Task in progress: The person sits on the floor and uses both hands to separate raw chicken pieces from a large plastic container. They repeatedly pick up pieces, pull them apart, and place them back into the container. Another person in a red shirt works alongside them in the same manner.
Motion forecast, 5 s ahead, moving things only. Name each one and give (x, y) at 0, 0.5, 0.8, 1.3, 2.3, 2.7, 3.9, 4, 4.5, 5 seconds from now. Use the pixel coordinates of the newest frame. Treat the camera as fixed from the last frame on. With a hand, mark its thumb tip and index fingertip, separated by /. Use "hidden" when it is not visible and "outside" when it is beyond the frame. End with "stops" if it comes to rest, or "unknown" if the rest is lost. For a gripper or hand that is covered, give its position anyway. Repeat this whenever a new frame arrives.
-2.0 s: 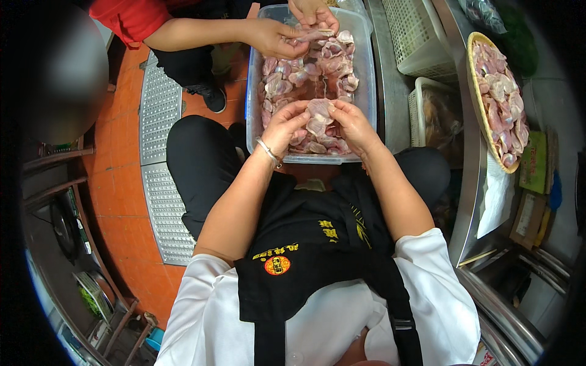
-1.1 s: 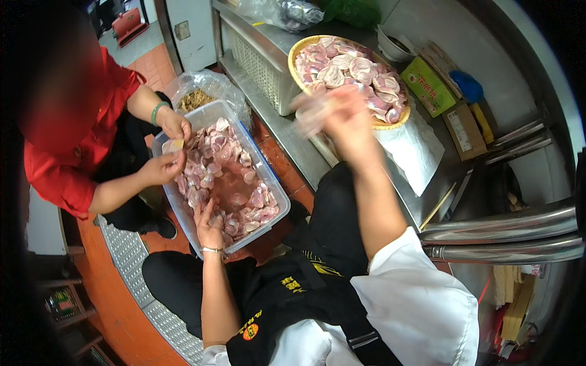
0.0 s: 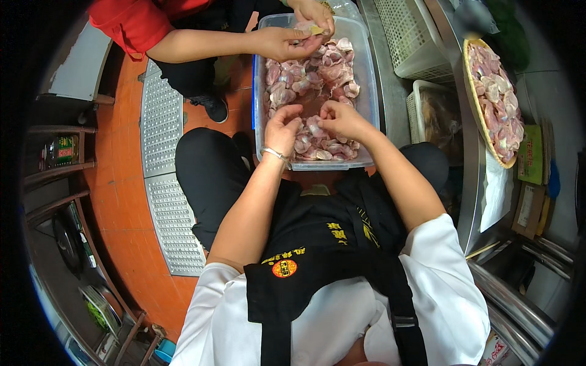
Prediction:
raw chicken gizzard piece: (314, 126) (321, 124) (316, 127) (319, 129) (321, 123) (309, 125) (327, 132) (328, 128) (325, 128) (320, 122)
left hand: (300, 120)/(302, 109) (315, 129)/(317, 119) (312, 125)/(313, 119) (311, 123)/(311, 123) (315, 122)/(319, 116) (302, 115)/(310, 117) (330, 142)/(333, 127) (327, 136)/(331, 125) (316, 125)/(326, 121) (308, 123)/(316, 114)
right hand: (321, 124)/(321, 118) (329, 120)/(328, 115) (331, 116)/(330, 113) (326, 124)/(329, 124) (332, 109)/(333, 105) (321, 130)/(321, 118) (344, 108)/(341, 114) (344, 111)/(342, 117) (337, 129)/(338, 126) (337, 118)/(335, 106)

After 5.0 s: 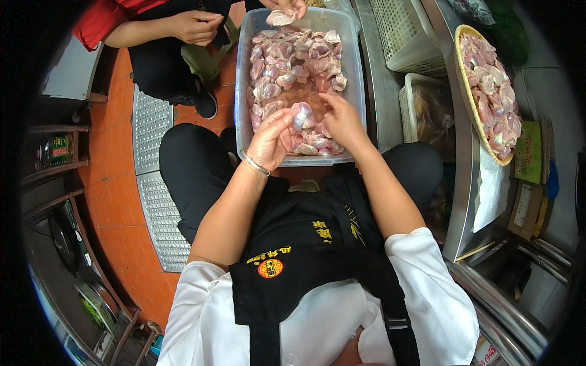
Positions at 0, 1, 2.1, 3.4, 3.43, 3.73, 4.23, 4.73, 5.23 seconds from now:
raw chicken gizzard piece: (302, 116) (298, 114) (288, 121) (297, 138) (297, 137) (296, 133) (306, 121) stops
left hand: (290, 118)/(298, 108) (288, 114)/(291, 111) (291, 128)/(285, 110) (292, 123)/(296, 126) (292, 122)/(296, 126) (277, 110)/(292, 119) (300, 133)/(291, 118) (300, 129)/(293, 121) (294, 128)/(289, 122)
right hand: (323, 112)/(321, 100) (304, 114)/(303, 110) (308, 125)/(310, 115) (309, 118)/(301, 131) (308, 119)/(300, 132) (316, 114)/(304, 124) (309, 118)/(308, 118) (309, 118)/(310, 118) (301, 121)/(308, 121)

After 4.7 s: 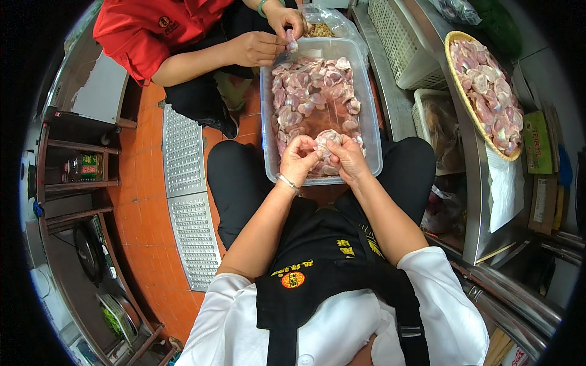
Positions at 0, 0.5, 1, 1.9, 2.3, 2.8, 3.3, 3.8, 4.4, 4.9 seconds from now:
raw chicken gizzard piece: (327, 143) (324, 143) (325, 142) (326, 138) (327, 125) (379, 91) (470, 42) hidden hidden hidden
left hand: (320, 151)/(314, 145) (315, 151)/(310, 145) (314, 150)/(313, 142) (309, 143)/(314, 137) (306, 140)/(304, 132) (305, 147)/(302, 132) (312, 162)/(314, 153) (306, 158)/(307, 151) (305, 157)/(303, 140) (310, 143)/(314, 143)
right hand: (327, 140)/(329, 141) (321, 144)/(327, 143) (323, 141)/(327, 141) (324, 136)/(329, 137) (329, 125)/(333, 124) (325, 133)/(324, 129) (480, 49)/(476, 43) (464, 84)/(463, 73) (309, 151)/(308, 136) (329, 146)/(326, 137)

